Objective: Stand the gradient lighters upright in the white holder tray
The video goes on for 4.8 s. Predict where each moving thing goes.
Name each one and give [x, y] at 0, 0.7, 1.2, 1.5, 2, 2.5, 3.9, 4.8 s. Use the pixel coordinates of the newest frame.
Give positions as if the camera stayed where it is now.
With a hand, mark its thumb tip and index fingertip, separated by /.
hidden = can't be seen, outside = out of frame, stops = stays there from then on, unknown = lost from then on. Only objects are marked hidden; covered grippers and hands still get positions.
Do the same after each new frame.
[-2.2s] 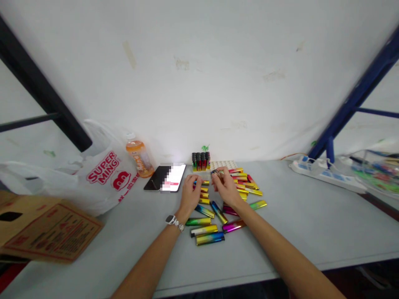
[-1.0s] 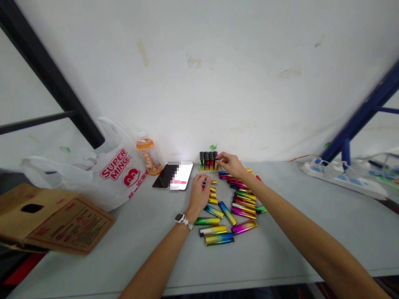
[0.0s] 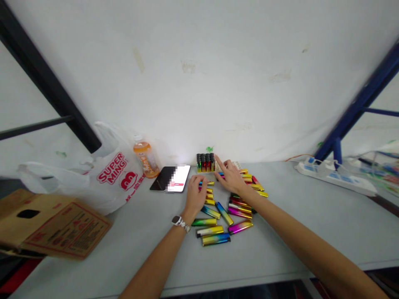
blue-gold gradient lighter: [224, 213] [224, 213] [224, 213] [218, 187] [214, 179] [209, 180] [210, 184] [210, 188]
bunch of gradient lighters: [221, 227] [222, 205] [222, 199] stops
left hand: [205, 178]/[208, 181] [218, 195]/[216, 184] [214, 186]/[215, 183] [209, 187]/[210, 187] [212, 183]/[212, 183] [214, 179]/[214, 181] [216, 179]/[219, 182] [210, 175]/[213, 193]
right hand: [215, 172]/[216, 157] [219, 190]/[219, 181] [225, 181]/[220, 180] [218, 190]/[222, 189] [215, 183]/[220, 186] [220, 179]/[220, 186] [220, 178]/[220, 190] [220, 182]/[218, 188]

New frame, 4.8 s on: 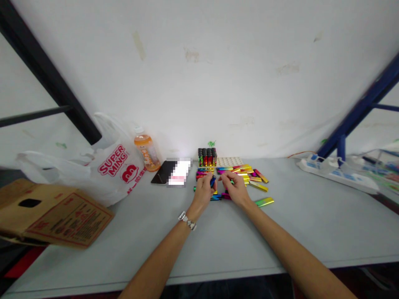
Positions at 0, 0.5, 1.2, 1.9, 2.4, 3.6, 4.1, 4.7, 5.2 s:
blue-gold gradient lighter: [213, 182] [214, 181] [218, 157] [219, 157] [218, 156] stops
blue-gold gradient lighter: hidden hidden [223, 169] [223, 169] [223, 169] [220, 170] [213, 171] [212, 178] [210, 182]
left hand: [213, 169]/[215, 187] [208, 171]/[219, 183] [213, 175]/[216, 181] [212, 174]/[215, 180] [210, 173]/[214, 180] [209, 173]/[213, 180] [211, 171]/[213, 168] [218, 176]/[215, 183] [218, 179]/[214, 187]
right hand: [222, 176]/[220, 182] [215, 180]/[215, 178] [218, 152]/[217, 152] [219, 149]/[218, 152] [221, 154]/[216, 148] [224, 174]/[220, 170] [213, 176]/[211, 178] [218, 178]/[220, 185] [217, 180]/[224, 189]

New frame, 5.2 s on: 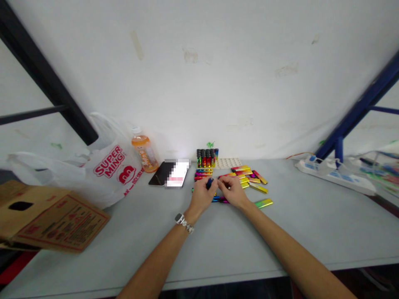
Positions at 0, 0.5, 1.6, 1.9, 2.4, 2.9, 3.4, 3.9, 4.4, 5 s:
blue-gold gradient lighter: [209, 184] [209, 184] [212, 185] [213, 186] [220, 157] [216, 157] stops
left hand: [216, 180]/[213, 189] [218, 181]/[213, 191] [208, 175]/[212, 193] [204, 172]/[216, 186] [207, 173]/[210, 180] [207, 173]/[210, 181] [200, 171]/[203, 179] [193, 173]/[197, 175] [186, 171]/[193, 174] [187, 172]/[194, 175]
right hand: [216, 182]/[222, 191] [216, 182]/[223, 191] [213, 189]/[208, 181] [215, 191]/[213, 184] [222, 152]/[224, 153] [217, 154]/[217, 151] [217, 154]/[217, 153] [218, 163]/[214, 158] [209, 187]/[207, 183] [213, 188]/[213, 184]

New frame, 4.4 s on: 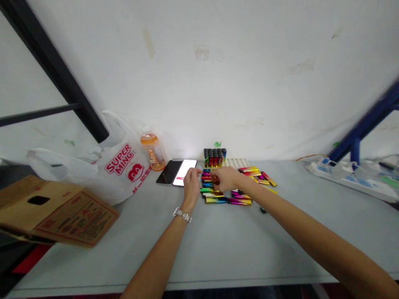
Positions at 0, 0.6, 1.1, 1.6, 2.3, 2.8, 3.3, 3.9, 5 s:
blue-gold gradient lighter: [209, 184] [212, 184] [219, 175] [216, 178] [217, 182] [217, 183] [215, 183] [217, 183] [228, 169]
left hand: [195, 171]/[201, 173] [196, 171]/[202, 175] [215, 169]/[218, 170] [223, 175]/[224, 179] [223, 180]/[218, 189] [228, 179]/[222, 187] [223, 178]/[218, 189] [225, 179]/[221, 189] [214, 171]/[218, 175]
right hand: [218, 187]/[215, 183] [221, 188]/[221, 185] [220, 184]/[223, 187] [232, 180]/[231, 187] [229, 182]/[230, 192] [229, 182]/[230, 191] [228, 182]/[229, 192] [228, 182]/[230, 192] [234, 166]/[238, 169]

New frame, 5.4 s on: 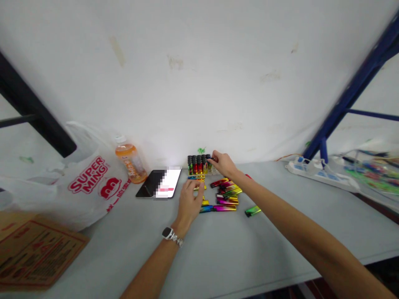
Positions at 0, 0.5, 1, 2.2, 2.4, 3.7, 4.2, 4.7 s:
blue-gold gradient lighter: [195, 178] [195, 178] [195, 178] [196, 180] [196, 177] [194, 192] stops
left hand: [202, 183]/[204, 187] [195, 181]/[198, 187] [187, 181]/[192, 185] [189, 182]/[190, 180] [191, 179]/[191, 177] [204, 186]/[202, 196] stops
right hand: [209, 160]/[212, 161] [212, 165]/[210, 156] [218, 173]/[211, 152] [205, 185]/[205, 180] [203, 183]/[203, 177] [209, 189]/[211, 199] stops

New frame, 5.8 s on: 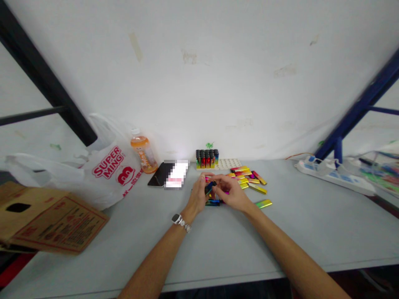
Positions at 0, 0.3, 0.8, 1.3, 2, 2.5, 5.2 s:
blue-gold gradient lighter: [209, 188] [218, 178] [217, 161] stops
magenta-gold gradient lighter: [208, 179] [208, 179] [208, 179] [208, 179] [207, 178] [208, 170] [220, 180]
left hand: [204, 175]/[215, 178] [202, 172]/[204, 171] [205, 176]/[206, 179] [203, 176]/[204, 179] [198, 174]/[201, 177] [197, 172]/[199, 174] [206, 176]/[208, 180]
right hand: [212, 188]/[208, 182] [224, 173]/[227, 173] [217, 157]/[219, 157] [221, 164]/[219, 151] [210, 179]/[207, 179] [205, 170]/[209, 173] [222, 167]/[213, 181]

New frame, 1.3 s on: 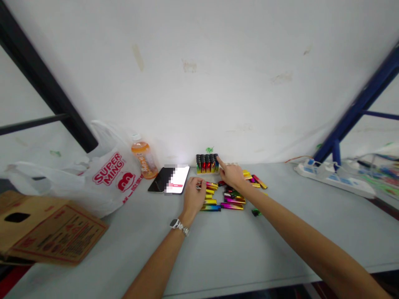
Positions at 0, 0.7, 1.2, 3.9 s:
magenta-gold gradient lighter: [211, 184] [207, 183] [208, 175] [221, 185]
right hand: [221, 169]/[219, 155] [211, 184]/[208, 183] [205, 175]/[209, 178] [223, 172]/[214, 186]

